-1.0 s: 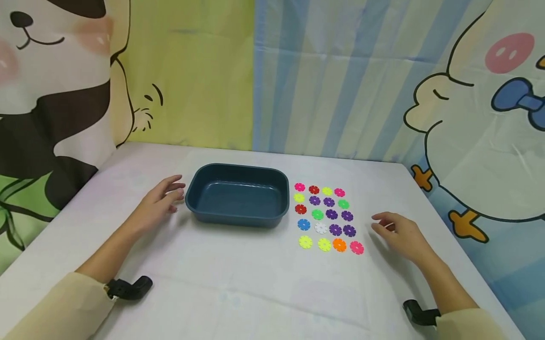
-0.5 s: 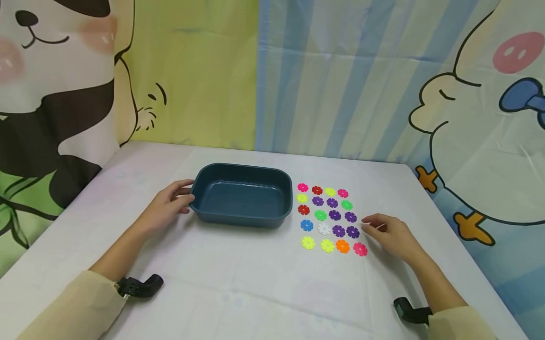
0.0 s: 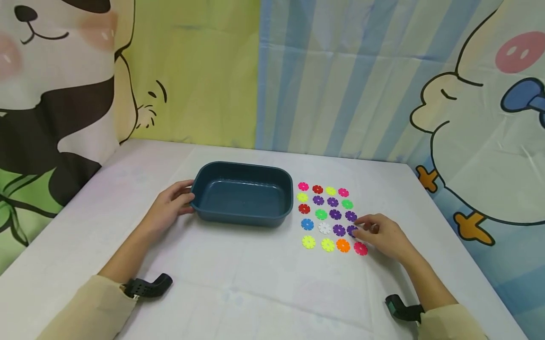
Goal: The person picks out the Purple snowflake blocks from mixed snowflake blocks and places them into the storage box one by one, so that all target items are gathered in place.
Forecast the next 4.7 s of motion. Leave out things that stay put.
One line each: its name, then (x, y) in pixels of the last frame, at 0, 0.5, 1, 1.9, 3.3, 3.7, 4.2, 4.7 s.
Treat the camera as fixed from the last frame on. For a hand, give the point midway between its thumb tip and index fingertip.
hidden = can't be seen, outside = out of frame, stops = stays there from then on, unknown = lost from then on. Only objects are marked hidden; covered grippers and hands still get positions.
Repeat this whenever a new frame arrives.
purple snowflake block: (353, 230) (355, 230) (355, 229) (357, 220) (344, 192) (333, 188) (321, 181) (303, 174)
right hand: (353, 231) (356, 233) (356, 230) (358, 218) (347, 188) (335, 183) (322, 179) (305, 170)

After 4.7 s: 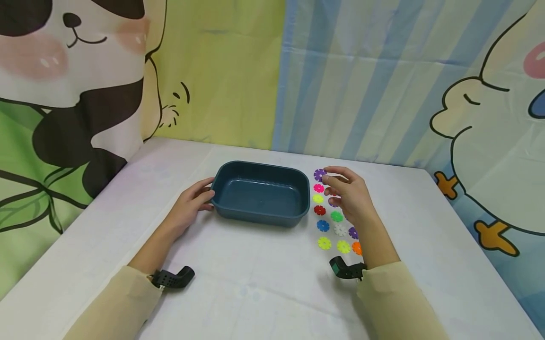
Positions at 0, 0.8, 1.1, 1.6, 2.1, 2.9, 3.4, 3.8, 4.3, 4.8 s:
purple snowflake block: (320, 176) (291, 166) (282, 166) (268, 163) (253, 168) (242, 188) stops
right hand: (322, 171) (293, 163) (283, 162) (268, 160) (253, 166) (243, 186) (243, 187) (244, 179) (247, 174) (260, 169)

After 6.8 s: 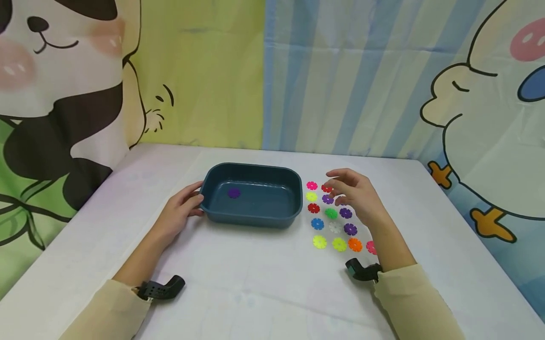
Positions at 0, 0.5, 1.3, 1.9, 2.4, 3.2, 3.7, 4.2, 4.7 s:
purple snowflake block: (362, 215) (362, 215) (362, 215) (362, 215) (362, 214) (365, 207) (372, 194) (374, 186) (365, 174)
right hand: (326, 178) (344, 180) (363, 198) (362, 210) (361, 216) (365, 207) (372, 192) (374, 183) (367, 170)

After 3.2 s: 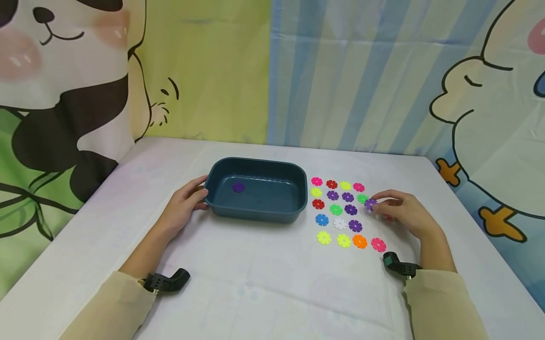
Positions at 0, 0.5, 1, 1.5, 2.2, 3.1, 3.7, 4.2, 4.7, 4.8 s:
purple snowflake block: (370, 204) (378, 191) (380, 183) (371, 171) (354, 163) (318, 162) (295, 161) (278, 161) (259, 167) (257, 170)
right hand: (370, 204) (378, 189) (381, 180) (373, 167) (357, 159) (320, 158) (297, 157) (278, 159) (259, 166) (257, 169)

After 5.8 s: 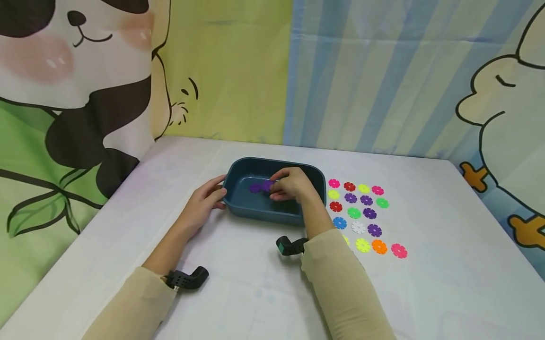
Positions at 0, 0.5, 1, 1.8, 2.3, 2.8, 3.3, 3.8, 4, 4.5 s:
right hand: (268, 185) (271, 188) (271, 179) (281, 170) (300, 165) (314, 166) (329, 172) (342, 177) (348, 177) (367, 183)

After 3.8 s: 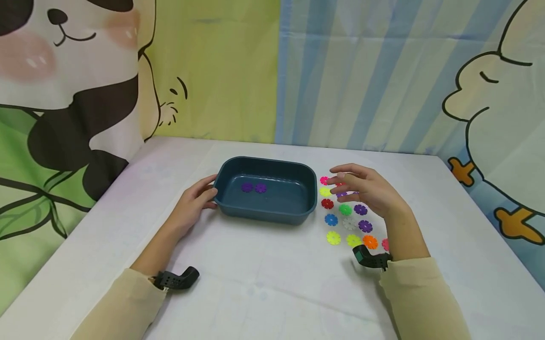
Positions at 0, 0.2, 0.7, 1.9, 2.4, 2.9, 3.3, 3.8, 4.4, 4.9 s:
purple snowflake block: (365, 226) (365, 226) (365, 226) (365, 226) (366, 227) (367, 225) (370, 212) (370, 202) (369, 190) (367, 181)
right hand: (331, 174) (338, 175) (356, 179) (367, 218) (363, 229) (365, 227) (369, 210) (371, 198) (371, 187) (371, 178)

